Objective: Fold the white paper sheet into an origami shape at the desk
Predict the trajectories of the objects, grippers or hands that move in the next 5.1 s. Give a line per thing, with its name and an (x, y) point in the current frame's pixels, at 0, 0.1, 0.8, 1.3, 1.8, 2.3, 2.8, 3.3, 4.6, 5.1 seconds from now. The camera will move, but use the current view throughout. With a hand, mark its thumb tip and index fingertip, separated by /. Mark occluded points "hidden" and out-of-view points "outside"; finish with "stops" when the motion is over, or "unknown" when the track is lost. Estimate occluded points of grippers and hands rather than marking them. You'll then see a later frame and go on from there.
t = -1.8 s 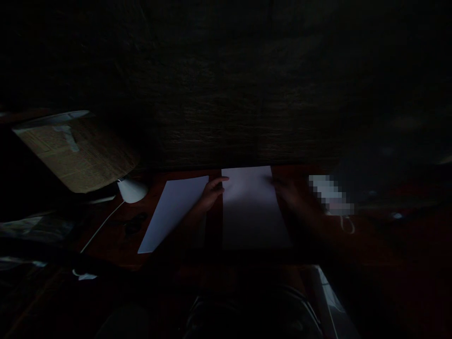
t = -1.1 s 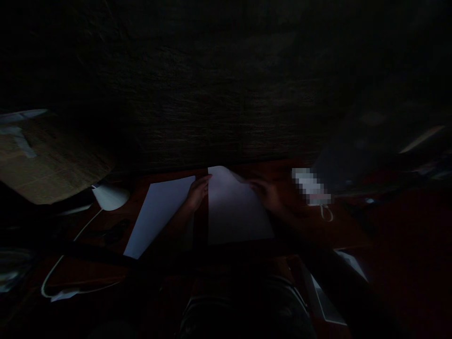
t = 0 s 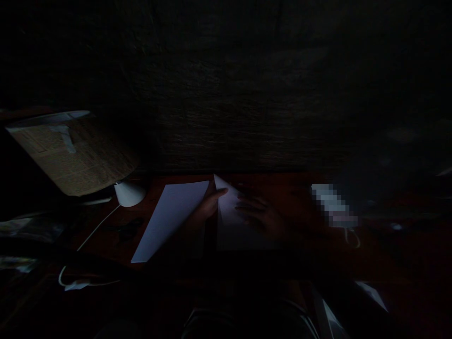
white paper sheet: (239, 220) (238, 221) (245, 220) (240, 218) (241, 217) (241, 217) (240, 217) (249, 214) (255, 218) (254, 222)
left hand: (229, 190)/(224, 176) (228, 189)/(222, 177) (224, 185)/(224, 185) (217, 185)/(223, 178) (221, 181)/(222, 179) (221, 182)/(219, 180) (220, 181)/(217, 180) (224, 190)/(214, 177) (244, 216)/(244, 194) (244, 214)/(244, 193)
right hand: (245, 220)/(236, 210) (247, 216)/(240, 203) (258, 206)/(253, 196) (252, 212)/(246, 198) (254, 211)/(247, 198) (251, 212)/(246, 198) (251, 213)/(245, 200) (264, 210)/(252, 196) unknown

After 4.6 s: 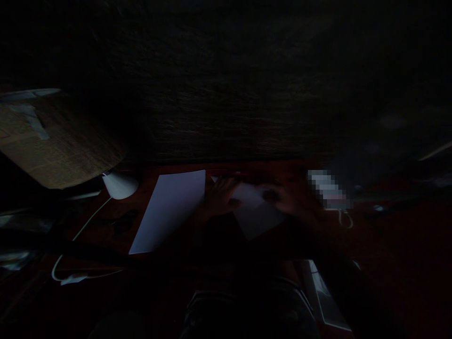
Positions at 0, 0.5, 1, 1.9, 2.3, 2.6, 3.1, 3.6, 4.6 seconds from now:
left hand: (242, 204)/(242, 182) (242, 202)/(242, 181) (238, 198)/(238, 180) (238, 201)/(237, 182) (238, 201)/(237, 182) (238, 201)/(237, 182) (238, 202)/(237, 182) (237, 204)/(237, 182) (244, 214)/(248, 189)

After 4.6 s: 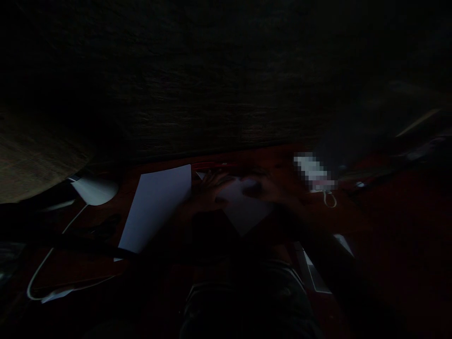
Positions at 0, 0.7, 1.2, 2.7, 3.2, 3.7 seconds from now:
left hand: (233, 206)/(236, 181) (233, 206)/(238, 190) stops
right hand: (246, 193)/(240, 183) (263, 181)/(255, 177) (267, 183)/(257, 177) (268, 185)/(266, 182) (263, 177)/(265, 182) (270, 188)/(269, 188)

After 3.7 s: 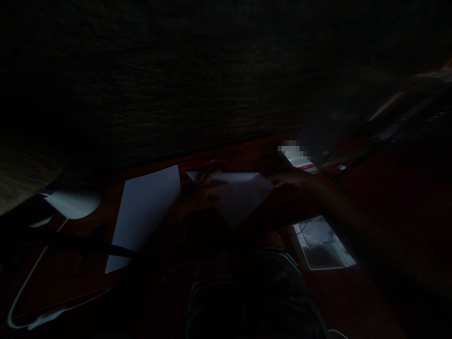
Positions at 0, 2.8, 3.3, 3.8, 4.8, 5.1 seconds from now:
white paper sheet: (237, 193) (225, 183) (225, 184) (228, 187) (237, 191) (235, 190)
right hand: (259, 179)/(258, 180) (243, 203)/(232, 193) (238, 217)/(228, 198) (247, 186)/(244, 159) (265, 178)/(252, 177) (258, 174)/(255, 176)

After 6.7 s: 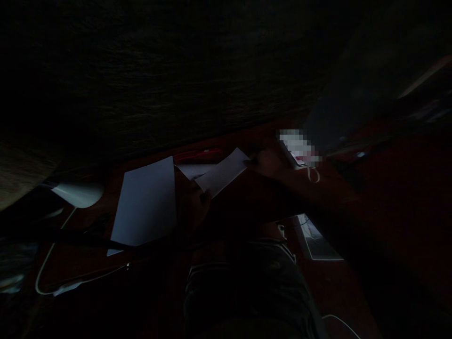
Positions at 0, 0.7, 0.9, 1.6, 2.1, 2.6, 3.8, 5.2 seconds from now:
left hand: (209, 190)/(209, 193) (209, 191)/(208, 195) (209, 192)/(207, 195) (213, 194)/(225, 180) (215, 198)/(236, 183) (228, 201)/(234, 179) (232, 205)/(235, 180) (207, 195)/(205, 202)
right hand: (241, 162)/(247, 165) (239, 160)/(248, 160) (241, 160)/(250, 163) (242, 161)/(252, 162) (242, 161)/(250, 161) (243, 160)/(250, 159) (246, 161)/(251, 139) (252, 159)/(246, 153)

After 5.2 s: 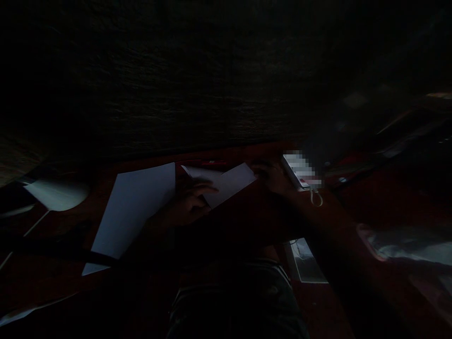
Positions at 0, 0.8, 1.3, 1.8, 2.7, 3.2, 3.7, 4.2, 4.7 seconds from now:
white paper sheet: (221, 185) (215, 196) (216, 189) (217, 172) (222, 174) (218, 173) (226, 194) (226, 191) (229, 196)
left hand: (211, 209)/(207, 216) (195, 181)/(198, 180) (197, 180)/(195, 177) (198, 180)/(199, 177) (173, 161)/(197, 165) unknown
right hand: (256, 175)/(249, 168) (258, 174)/(260, 176) (259, 170)/(255, 171) (262, 170)/(253, 170) (255, 155)/(255, 153) (249, 159)/(250, 156) (248, 161)/(246, 161) (245, 160)/(243, 165) (243, 163)/(241, 165)

